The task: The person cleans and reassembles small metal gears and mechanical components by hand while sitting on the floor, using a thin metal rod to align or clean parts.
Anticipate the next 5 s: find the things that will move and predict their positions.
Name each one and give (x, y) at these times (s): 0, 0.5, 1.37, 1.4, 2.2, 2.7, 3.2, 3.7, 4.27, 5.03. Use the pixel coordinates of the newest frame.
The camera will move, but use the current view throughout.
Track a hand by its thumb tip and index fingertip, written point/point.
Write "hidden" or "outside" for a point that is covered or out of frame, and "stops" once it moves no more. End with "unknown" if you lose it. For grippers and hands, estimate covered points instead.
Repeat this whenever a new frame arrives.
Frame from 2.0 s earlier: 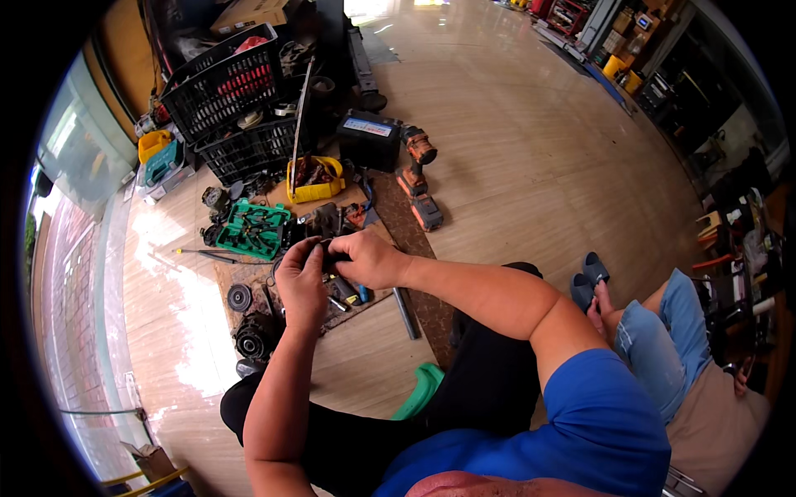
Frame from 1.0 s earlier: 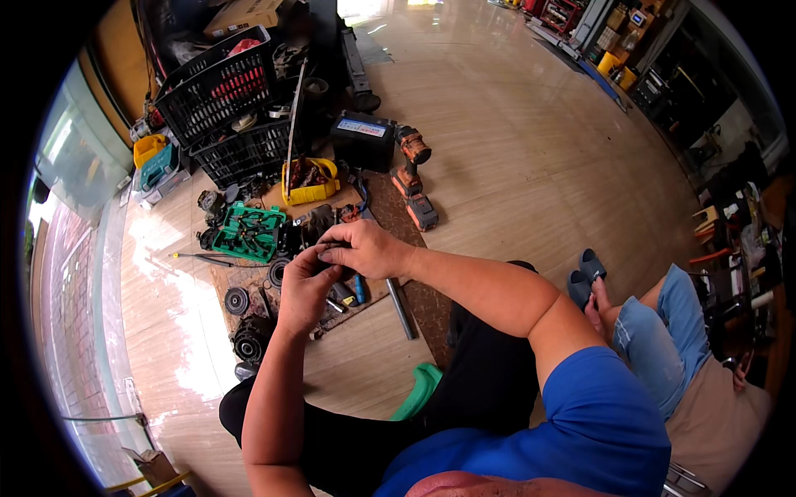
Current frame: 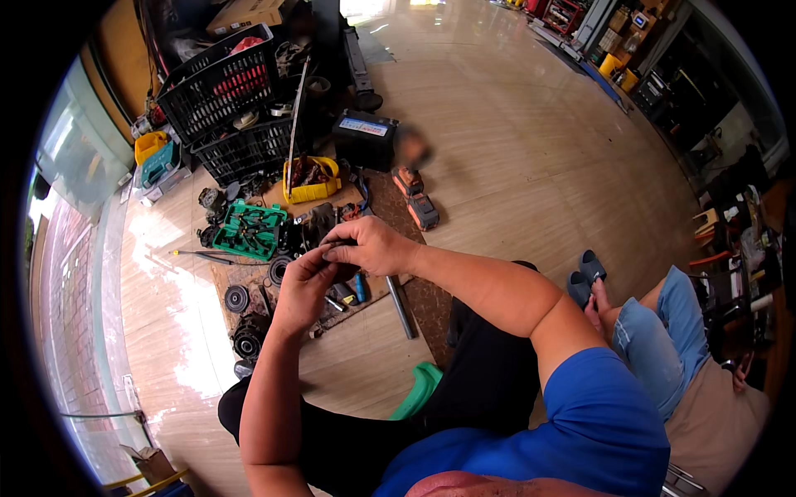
small dark metal gear part: (338, 245) (339, 247) (338, 245) (338, 245) (309, 231) (306, 239) (310, 243) stops
thin metal rod: hidden hidden hidden hidden (335, 236) (325, 261) hidden hidden hidden hidden
left hand: (336, 263)/(347, 250) (338, 266)/(348, 253) (339, 268)/(346, 241) (339, 269)/(345, 240) (306, 248)/(303, 222) (300, 245)/(296, 224) (291, 243)/(299, 229) (297, 244)/(306, 231) stops
right hand: (327, 257)/(325, 250) (329, 259)/(328, 253) (330, 261)/(324, 248) (330, 261)/(324, 248) (330, 246)/(326, 239) (324, 276)/(321, 272) (323, 273)/(314, 265) (328, 276)/(318, 266) (328, 277)/(326, 272) (329, 279)/(327, 270)

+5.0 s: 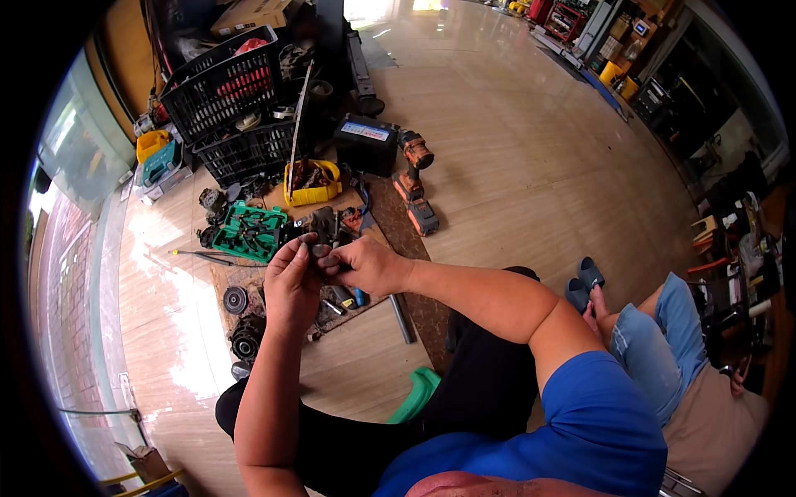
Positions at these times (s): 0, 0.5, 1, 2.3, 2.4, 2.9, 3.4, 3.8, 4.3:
small dark metal gear part: (316, 248) (316, 250) (316, 250) (312, 246) (312, 246) (323, 253) (336, 261) (344, 268) (329, 255)
thin metal rod: hidden hidden hidden (328, 256) (328, 254) (331, 258) (341, 257) (343, 262) (338, 251)
left hand: (302, 246)/(313, 236) (303, 246)/(314, 236) (303, 246)/(314, 236) (299, 245)/(311, 239) (302, 246)/(314, 241) (314, 250)/(327, 248) (333, 262)/(343, 265) (344, 273)/(350, 273) (324, 258)/(324, 251)
right hand: (331, 281)/(329, 272) (330, 283)/(328, 273) (329, 282)/(329, 273) (343, 264)/(348, 259) (344, 266)/(348, 260) (345, 268)/(346, 265) (359, 262)/(357, 259) (350, 264)/(353, 259) (337, 258)/(338, 252)

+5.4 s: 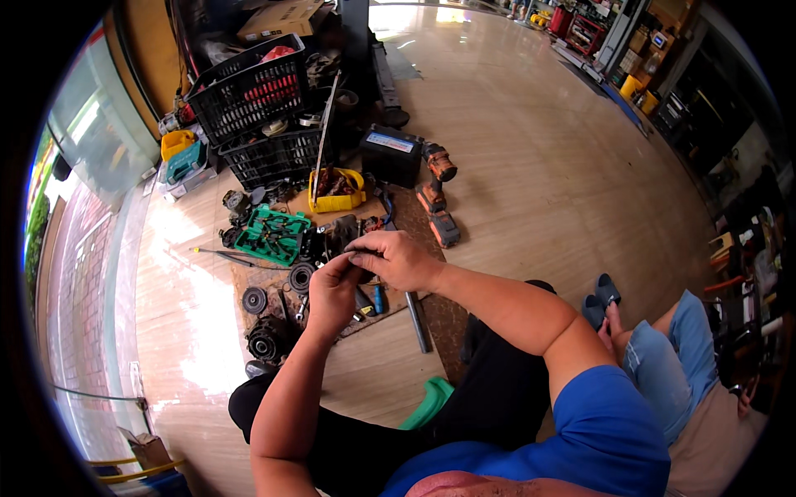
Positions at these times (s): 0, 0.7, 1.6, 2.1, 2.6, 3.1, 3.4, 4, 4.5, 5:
small dark metal gear part: (358, 255) (358, 258) (365, 254) (370, 253) (365, 254) (362, 251) (342, 248) (342, 250) (355, 254) (373, 265)
left hand: (360, 265)/(366, 256) (362, 270)/(369, 263) (359, 257)/(364, 244) (358, 254)/(363, 239) (353, 254)/(358, 240) (347, 252)/(353, 239) (329, 246)/(332, 235) (326, 243)/(335, 236) (339, 246)/(351, 249) (366, 258)/(375, 264)
right hand: (355, 259)/(351, 250) (353, 263)/(348, 260) (359, 271)/(346, 242) (361, 271)/(350, 252) (361, 275)/(348, 253) (358, 269)/(350, 250) (355, 263)/(350, 256) (356, 276)/(353, 270) (370, 280)/(369, 279) (390, 269)/(382, 269)

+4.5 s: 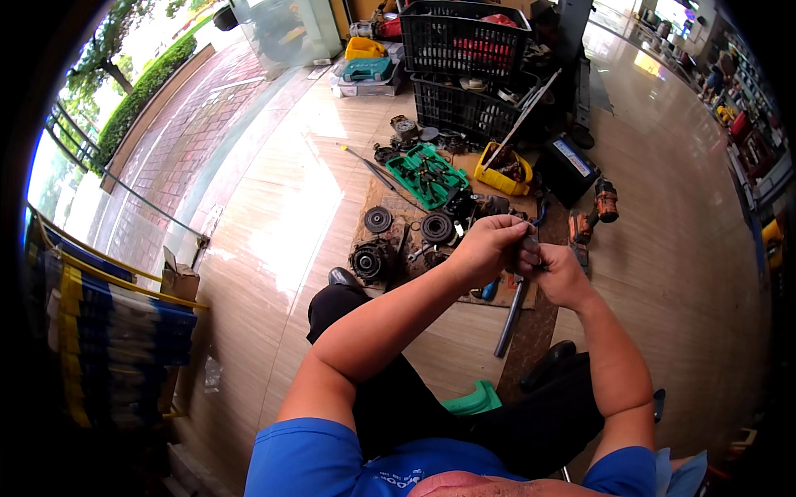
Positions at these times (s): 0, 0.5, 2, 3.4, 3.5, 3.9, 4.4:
small dark metal gear part: (529, 239) (536, 257) (515, 226) (523, 241) (521, 243) (531, 248) (532, 251)
left hand: (523, 223)/(530, 233) (537, 248)/(539, 258) (507, 224)/(514, 216) (517, 233)/(526, 227) (516, 236)/(524, 230) (527, 243)/(531, 244) (531, 244)/(535, 245)
right hand: (524, 267)/(525, 266) (545, 270)/(539, 265) (517, 245)/(518, 238) (510, 258)/(507, 242) stops

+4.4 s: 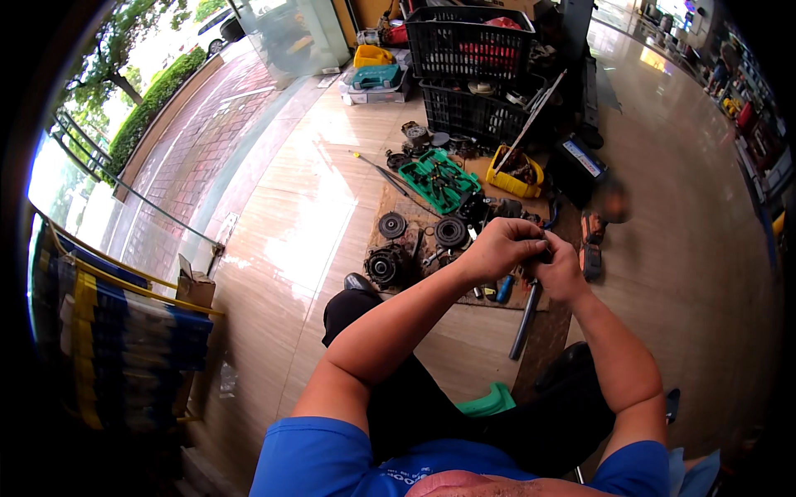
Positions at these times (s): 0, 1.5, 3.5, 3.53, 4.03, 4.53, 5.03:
small dark metal gear part: (545, 251) (516, 252) (513, 233) (513, 233) (509, 227) stops
left hand: (544, 244)/(547, 244) (508, 248)/(510, 246) (504, 222)/(509, 224) (504, 221)/(507, 224) (500, 217)/(510, 217) stops

